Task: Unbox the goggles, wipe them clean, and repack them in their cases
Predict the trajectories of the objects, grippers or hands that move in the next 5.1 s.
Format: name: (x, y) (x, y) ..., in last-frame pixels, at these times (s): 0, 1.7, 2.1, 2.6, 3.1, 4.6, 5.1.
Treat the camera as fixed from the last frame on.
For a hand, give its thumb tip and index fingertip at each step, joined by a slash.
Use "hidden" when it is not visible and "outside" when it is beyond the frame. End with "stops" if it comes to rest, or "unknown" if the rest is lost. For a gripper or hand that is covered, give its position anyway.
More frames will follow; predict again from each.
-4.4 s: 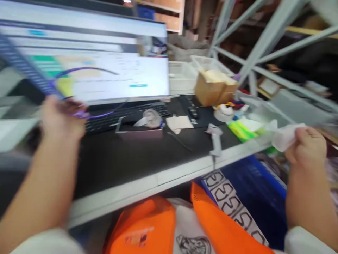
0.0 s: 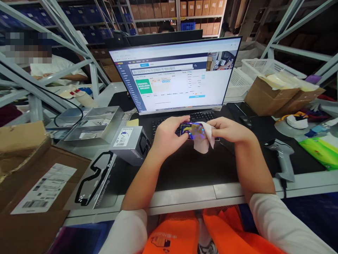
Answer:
purple-framed sports goggles: (193, 131) (194, 133) (198, 134) (200, 135) (201, 136) (182, 114) (198, 117)
off-white cleaning cloth: (204, 139) (204, 141) (210, 140) (211, 137) (211, 134) (196, 127) (200, 130)
left hand: (184, 132)/(191, 117) (189, 134)/(193, 126) (194, 134)/(198, 127) unknown

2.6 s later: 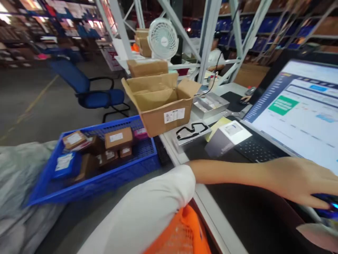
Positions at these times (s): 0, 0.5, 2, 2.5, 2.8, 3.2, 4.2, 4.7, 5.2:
purple-framed sports goggles: outside outside outside outside outside outside (326, 169) outside outside
off-white cleaning cloth: outside outside outside outside outside outside hidden (337, 225) (323, 219)

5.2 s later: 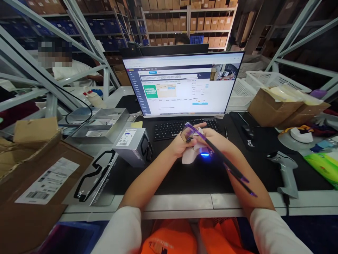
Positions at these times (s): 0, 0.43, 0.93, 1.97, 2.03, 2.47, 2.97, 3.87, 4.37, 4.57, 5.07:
purple-framed sports goggles: (198, 141) (189, 135) (183, 127) (179, 129) (179, 129) (186, 135) (189, 137) (184, 137) (184, 137) (184, 139) (191, 138)
off-white cleaning cloth: (192, 150) (198, 153) (196, 142) (194, 141) (194, 141) (193, 140) (200, 130) (220, 135) (213, 139) (207, 137) (203, 131)
left hand: (196, 140)/(203, 127) (193, 137)/(194, 128) (181, 129)/(179, 118) (188, 138)/(175, 127) (188, 140)/(176, 128) (197, 141)/(186, 131) (200, 143)/(190, 133) (190, 143)/(186, 125) (191, 143)/(188, 125) (198, 146)/(191, 129) (202, 143)/(191, 135)
right hand: (192, 139)/(194, 143) (191, 144)/(193, 148) (200, 122)/(193, 131) unknown

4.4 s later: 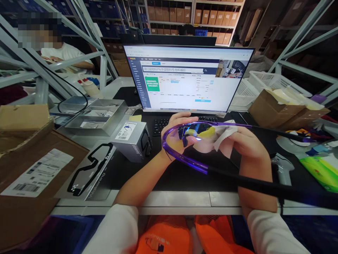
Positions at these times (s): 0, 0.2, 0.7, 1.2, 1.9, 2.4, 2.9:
purple-framed sports goggles: (189, 134) (189, 137) (196, 136) (196, 136) (194, 133) stops
off-white cleaning cloth: (219, 138) (212, 135) (208, 129) (208, 131) (210, 130) (208, 131) hidden
left hand: (199, 141)/(196, 122) (205, 144)/(198, 126) (208, 141)/(197, 132) stops
right hand: (224, 132)/(222, 135) (209, 128)/(208, 128) (203, 122)/(202, 123) (203, 125)/(204, 123) (205, 124)/(204, 126) (201, 126)/(201, 126) unknown

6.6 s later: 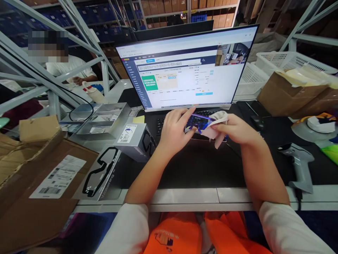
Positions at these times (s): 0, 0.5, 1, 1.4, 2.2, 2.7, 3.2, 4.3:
purple-framed sports goggles: (201, 124) (208, 130) (209, 135) (207, 122) (197, 126) stops
off-white cleaning cloth: (217, 126) (236, 126) (226, 131) (212, 131) (221, 127) (209, 128) (213, 132) (222, 126)
left hand: (194, 126)/(196, 108) (205, 142)/(199, 121) (207, 145)/(205, 127) (207, 137)/(206, 119) (197, 131)/(188, 111) (202, 133)/(198, 118) (201, 131)/(196, 117) (195, 127)/(189, 114)
right hand: (208, 127)/(210, 132) (232, 129)/(220, 123) (220, 136)/(220, 141) (206, 128)/(206, 130) (216, 133)/(209, 123) (205, 128)/(201, 121) (204, 130)/(204, 130) (218, 132)/(214, 132)

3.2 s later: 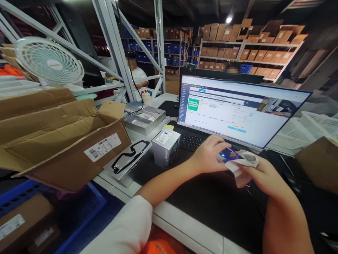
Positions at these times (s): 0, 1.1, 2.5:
off-white cleaning cloth: (242, 167) (254, 165) (247, 172)
left hand: (231, 160)/(230, 146) (225, 154)/(225, 141) (232, 157)/(241, 155)
right hand: (234, 161)/(231, 161) (248, 169)/(243, 167) (240, 164)/(232, 173)

